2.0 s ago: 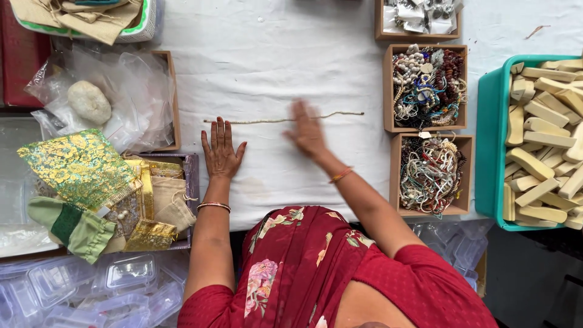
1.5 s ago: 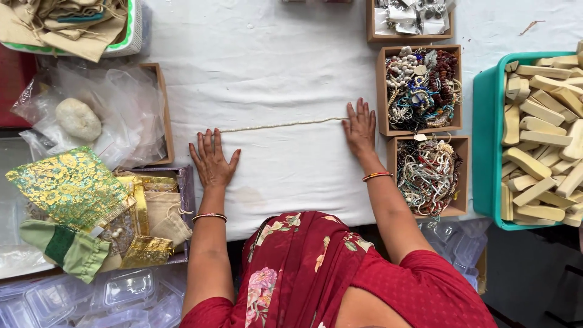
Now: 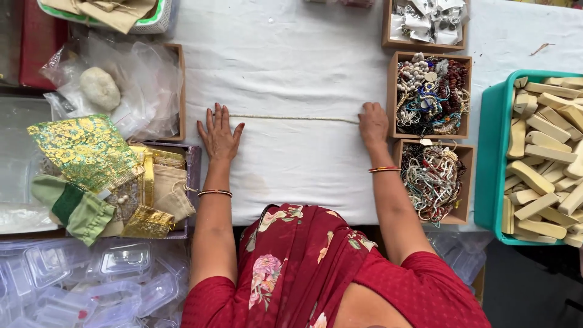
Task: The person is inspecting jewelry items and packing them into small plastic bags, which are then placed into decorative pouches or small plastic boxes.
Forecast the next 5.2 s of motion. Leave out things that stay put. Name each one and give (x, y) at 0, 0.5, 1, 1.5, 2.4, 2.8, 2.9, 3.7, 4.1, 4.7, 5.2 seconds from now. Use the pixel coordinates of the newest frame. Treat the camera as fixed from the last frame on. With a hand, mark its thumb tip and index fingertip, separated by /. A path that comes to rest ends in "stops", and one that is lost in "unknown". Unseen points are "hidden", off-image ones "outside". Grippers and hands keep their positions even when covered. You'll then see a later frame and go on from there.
thin cream beaded necklace: (288, 118) (287, 116) (289, 114) (267, 111) (281, 108) (295, 111) (297, 112) (294, 133) (300, 120) (294, 119) (301, 128)
left hand: (243, 124)/(225, 107) (246, 128)/(225, 106) (246, 127)/(226, 105) (248, 126)/(229, 104) (241, 121)/(228, 102) (238, 121)/(232, 106) (235, 121)/(233, 113) (253, 143)/(242, 120) (252, 137)/(238, 116) (262, 137)/(249, 113) (245, 128)/(244, 123)
right hand: (359, 115)/(362, 108) (306, 118)/(321, 95) (355, 110)/(359, 110) (276, 128)/(279, 104) (278, 130)/(284, 104) (360, 118)/(370, 107) (363, 118)/(368, 114) (296, 143)/(300, 115) (368, 114)/(371, 112) (300, 132)/(309, 106) (344, 120)/(355, 105)

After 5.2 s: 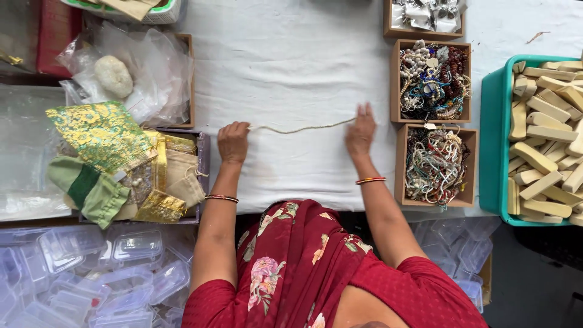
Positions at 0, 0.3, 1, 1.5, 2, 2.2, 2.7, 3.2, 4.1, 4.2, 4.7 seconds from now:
thin cream beaded necklace: (302, 129) (322, 134) (285, 149) (295, 152) (303, 139) (302, 123) (283, 105) (296, 117) (290, 133) (290, 131) (281, 131)
left hand: (249, 129)/(249, 124) (271, 135)/(271, 128) (280, 134)/(283, 128) (289, 119)/(296, 126) (296, 121)/(301, 120) (297, 118)/(305, 121) (283, 105)/(283, 97) (289, 115)/(297, 112) (284, 119)/(295, 124) (281, 118)/(292, 122) (274, 116)/(282, 114)
right hand: (344, 123)/(354, 107) (278, 142)/(276, 129) (279, 152)/(281, 148) (301, 128)/(303, 128) (300, 118)/(303, 114) (309, 107)/(309, 109) (286, 130)/(284, 122) (304, 107)/(304, 106) (292, 129)/(288, 123) (289, 128)/(285, 122) (280, 127)/(277, 120)

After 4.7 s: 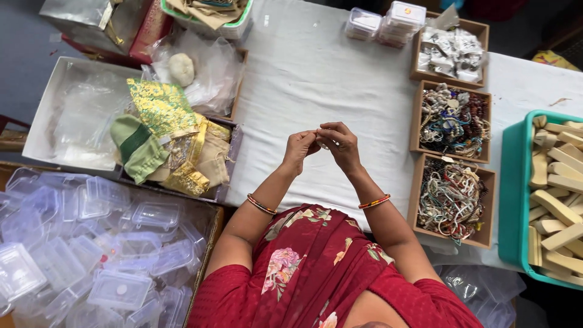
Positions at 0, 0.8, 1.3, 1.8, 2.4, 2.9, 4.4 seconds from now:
thin cream beaded necklace: (319, 143) (310, 150) (330, 159) (336, 163) (331, 163) (335, 162) (351, 157)
small clear plastic bag: hidden hidden hidden hidden (309, 135) (330, 151) (339, 163)
left hand: (314, 132)/(321, 132) (307, 139)/(310, 137) (199, 95)/(205, 89) (181, 86)/(183, 87) (324, 140)/(322, 129) (332, 149)/(328, 146) (342, 185)/(342, 141)
right hand: (319, 136)/(318, 130) (312, 143)/(308, 134) (330, 154)/(328, 149) (336, 158)/(334, 153) (333, 155)/(330, 153) (337, 155)/(335, 153) (350, 149)/(348, 145)

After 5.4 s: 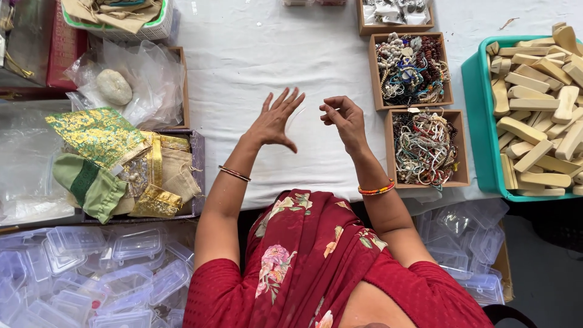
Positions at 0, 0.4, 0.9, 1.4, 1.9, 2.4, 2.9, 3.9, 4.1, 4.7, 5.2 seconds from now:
thin cream beaded necklace: (288, 120) (278, 119) (274, 121) (270, 113) (273, 119) (279, 129) (285, 143) hidden hidden hidden hidden
small clear plastic bag: (296, 123) (282, 128) (276, 128) (272, 120) (272, 119) (279, 131) (283, 147) (302, 144) (302, 142) (304, 145) (283, 139)
small gold fabric pouch: (157, 202) (157, 202) (157, 202) (157, 202) (157, 202) (157, 202) (157, 202) (253, 123) (254, 120) stops
left hand: (299, 151)/(299, 90) (288, 144)/(280, 124) (283, 149)/(277, 126) (271, 142)/(266, 127) (265, 113)/(265, 110) (273, 140)/(273, 138) (250, 158)/(246, 148) (266, 144)/(260, 133) (271, 145)/(266, 136) (269, 135)/(270, 132) (270, 143)/(270, 130)
right hand: (327, 107)/(325, 102) (293, 141)/(295, 124) (283, 109)/(285, 102) (290, 139)/(286, 132) (275, 123)/(273, 109) (288, 142)/(286, 139) (294, 154)/(286, 149) (305, 147)/(307, 134) (305, 149)/(304, 140) (301, 148)/(312, 139) (286, 143)/(291, 140)

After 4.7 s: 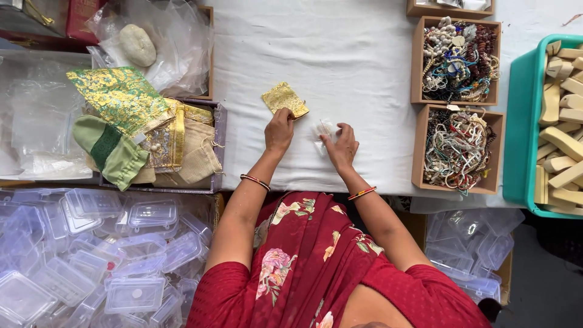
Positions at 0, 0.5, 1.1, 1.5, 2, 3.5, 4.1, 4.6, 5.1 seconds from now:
small clear plastic bag: (324, 133) (304, 126) (307, 149) (312, 140) (312, 147) (310, 140) (308, 143) (313, 145) hidden
small gold fabric pouch: (284, 101) (281, 105) (283, 124) (297, 115) (302, 113) (303, 118) (311, 118) (313, 121) (307, 123)
left hand: (289, 117)/(291, 115) (289, 127)/(291, 113) (296, 141)/(310, 130) (300, 134)/(306, 122) (308, 136)/(308, 133) (304, 139)/(304, 136) (299, 137)/(294, 119) (301, 140)/(297, 129) (307, 122)/(310, 122)
right hand: (321, 136)/(334, 128) (308, 131)/(313, 129) (304, 136)/(303, 134) (316, 127)/(312, 123) (313, 132)/(316, 130) (310, 142)/(319, 137) (316, 138)/(325, 135) (311, 150)/(321, 133) (318, 133)/(321, 127)

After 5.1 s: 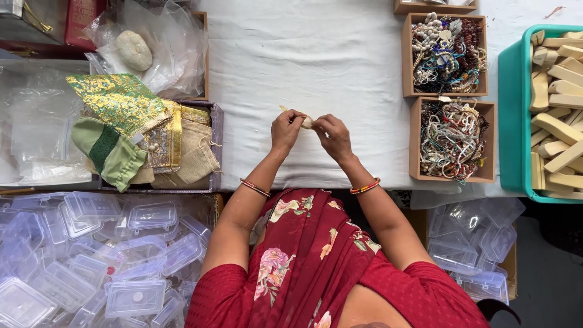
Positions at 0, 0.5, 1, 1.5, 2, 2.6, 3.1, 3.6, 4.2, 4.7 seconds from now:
small gold fabric pouch: (301, 118) (307, 106) (308, 128) (308, 120) (308, 116) (305, 117) (306, 116) (307, 119) stops
left hand: (300, 116)/(304, 117) (295, 112)/(297, 109) (294, 120)/(297, 120) (296, 148)/(301, 137) (305, 145)/(307, 131) (299, 129)/(299, 125) (300, 138)/(303, 130) (304, 128)/(300, 127) (306, 125)/(299, 124) (302, 124)/(292, 112)
right hand: (313, 127)/(314, 121) (313, 124)/(316, 116) (320, 126)/(321, 122) (333, 143)/(333, 128) (321, 137)/(317, 130) (317, 132)/(308, 121) (316, 134)/(311, 129) (315, 129)/(316, 126) (318, 128)/(320, 124) (309, 140)/(304, 125)

